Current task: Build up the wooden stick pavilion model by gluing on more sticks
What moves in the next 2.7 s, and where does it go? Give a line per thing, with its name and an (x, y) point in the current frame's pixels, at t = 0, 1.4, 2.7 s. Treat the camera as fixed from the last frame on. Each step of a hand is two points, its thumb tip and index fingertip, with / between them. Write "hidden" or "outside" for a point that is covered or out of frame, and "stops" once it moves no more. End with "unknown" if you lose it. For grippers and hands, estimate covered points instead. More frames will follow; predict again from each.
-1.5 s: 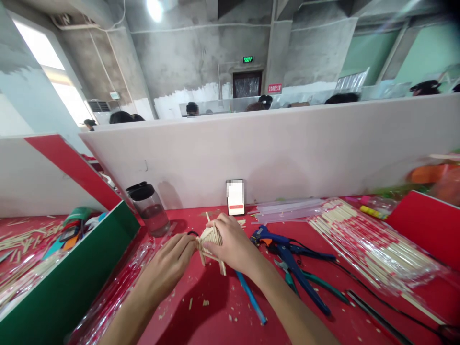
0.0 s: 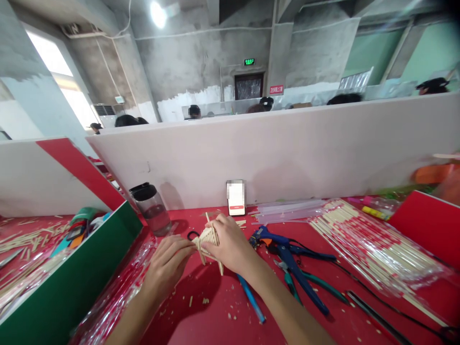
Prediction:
left hand: (192, 251)/(197, 250) (190, 253)/(199, 247) (175, 227)/(178, 238)

